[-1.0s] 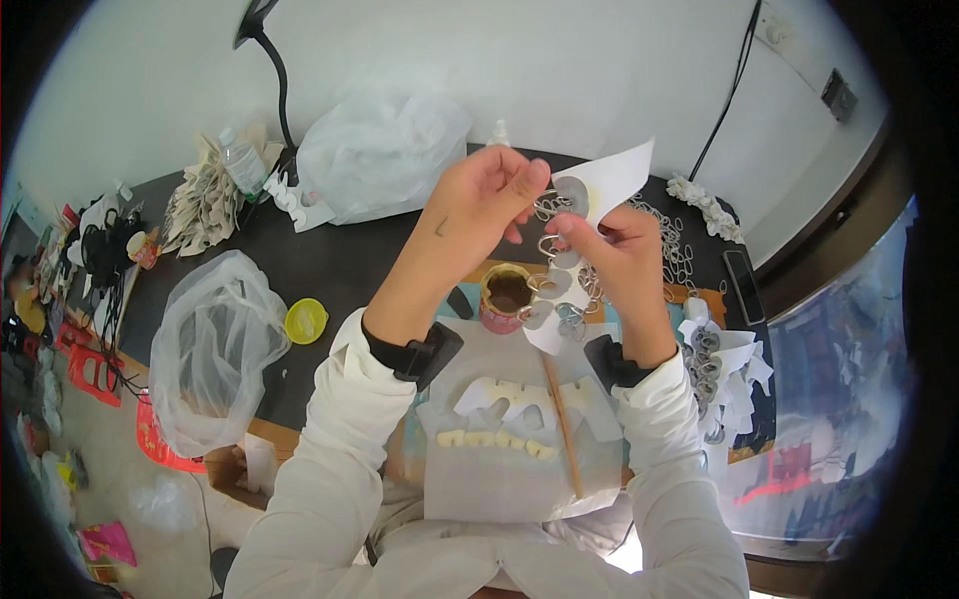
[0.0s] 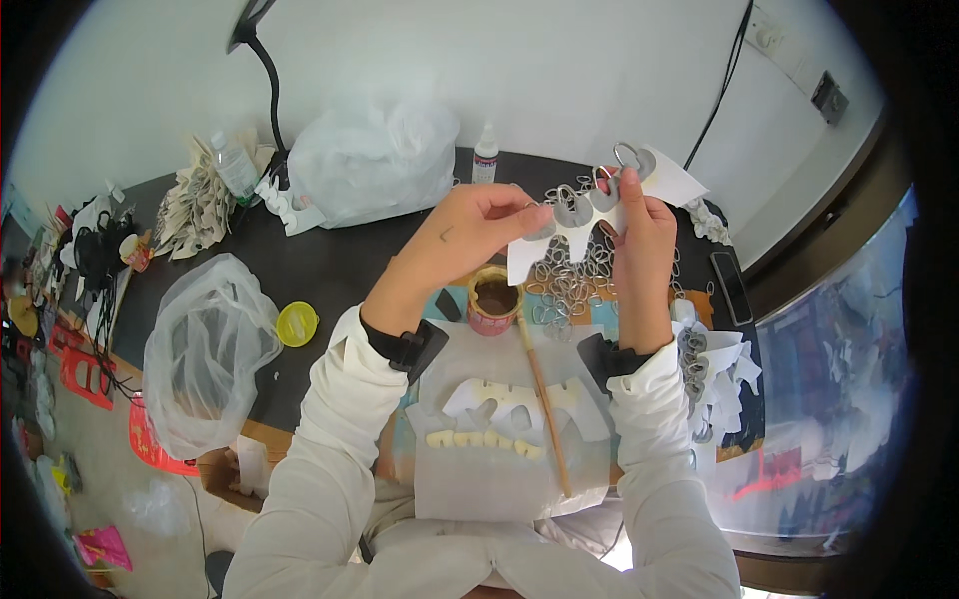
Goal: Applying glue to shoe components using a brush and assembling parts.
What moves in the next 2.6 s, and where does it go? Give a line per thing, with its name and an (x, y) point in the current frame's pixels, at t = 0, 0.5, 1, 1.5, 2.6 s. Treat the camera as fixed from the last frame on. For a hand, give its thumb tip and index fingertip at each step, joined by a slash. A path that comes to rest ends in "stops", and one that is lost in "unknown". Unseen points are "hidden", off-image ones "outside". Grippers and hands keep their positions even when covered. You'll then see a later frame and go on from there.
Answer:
left hand: (545, 208)/(539, 229) (560, 220)/(557, 225) (558, 216)/(560, 216) (564, 229)/(562, 220) (547, 225)/(543, 210)
right hand: (625, 169)/(596, 175) (631, 170)/(603, 177) (648, 166)/(617, 168) (645, 172)/(616, 172) (653, 181)/(613, 179)

